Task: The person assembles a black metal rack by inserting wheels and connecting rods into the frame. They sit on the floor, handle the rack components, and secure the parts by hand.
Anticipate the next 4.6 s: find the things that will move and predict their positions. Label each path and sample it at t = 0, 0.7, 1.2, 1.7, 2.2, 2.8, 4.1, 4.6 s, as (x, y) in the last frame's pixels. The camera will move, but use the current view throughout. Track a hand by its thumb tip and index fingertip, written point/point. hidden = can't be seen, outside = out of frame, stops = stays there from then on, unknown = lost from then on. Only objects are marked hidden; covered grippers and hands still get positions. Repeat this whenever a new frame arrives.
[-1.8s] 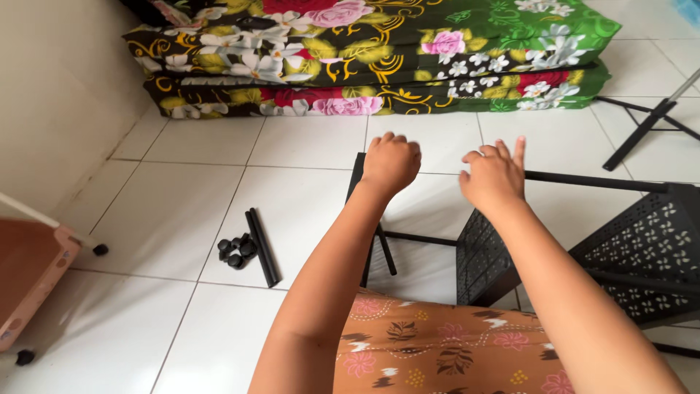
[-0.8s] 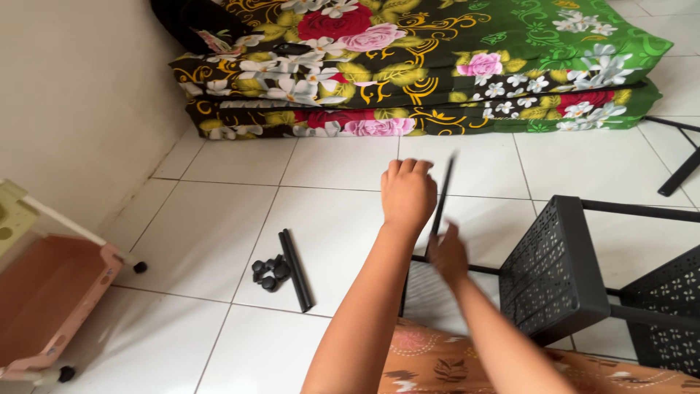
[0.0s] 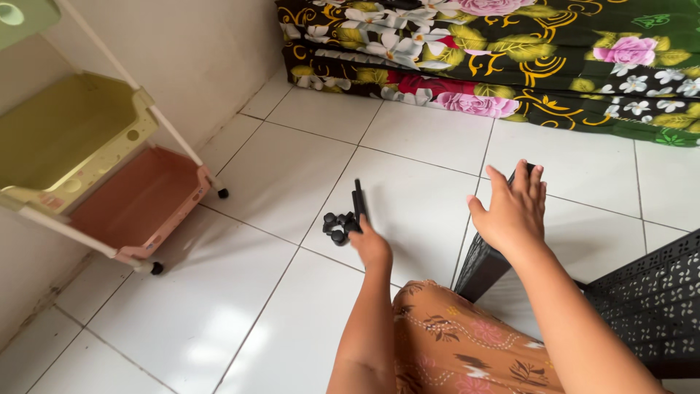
black metal rack with perforated shelves: (645, 301) (684, 304) outside outside outside outside outside outside
black shelf tray with attached rod: (485, 260) (488, 260) (492, 240) (524, 217) (529, 207) (528, 193) (487, 223) (494, 227)
black connecting rod: (361, 208) (370, 222) stops
left hand: (371, 238)/(360, 217) (407, 201)/(399, 189) (544, 178)/(517, 155) (562, 171)/(541, 144) (543, 208)/(524, 193) (542, 229)/(539, 202) (678, 212)/(642, 219) (682, 214)/(642, 221)
right hand: (470, 199)/(492, 167) (488, 187)/(497, 169) (693, 214)/outside outside (681, 263)/outside (652, 270)/(690, 266) (627, 272)/(678, 249) (650, 290)/(685, 253)

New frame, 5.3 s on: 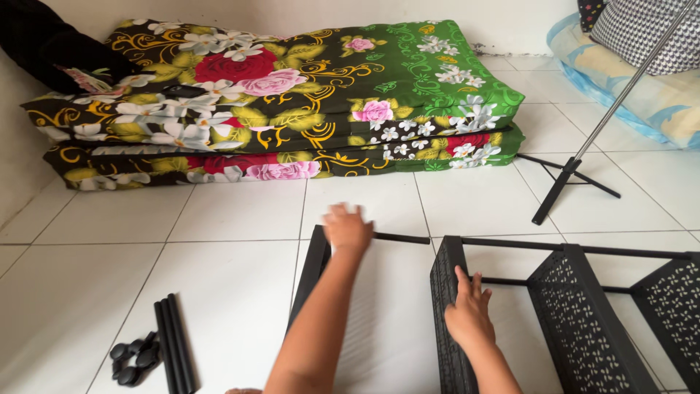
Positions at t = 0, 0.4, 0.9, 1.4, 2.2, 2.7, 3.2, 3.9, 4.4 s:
black metal rack with perforated shelves: (580, 323) (586, 332) (588, 323) (596, 318) stops
black shelf tray with attached rod: (312, 274) (338, 240) (345, 240) (347, 241) stops
left hand: (373, 224)/(357, 209) (345, 243)/(346, 229) (353, 245)/(352, 229) (354, 247)/(353, 232) stops
right hand: (455, 308)/(461, 267) (461, 304)/(469, 265) (441, 283)/(458, 248) (432, 260)/(431, 238) (444, 264)/(436, 250) (454, 267)/(438, 255) (449, 269)/(440, 257) (442, 267)/(442, 256) (439, 264)/(439, 255)

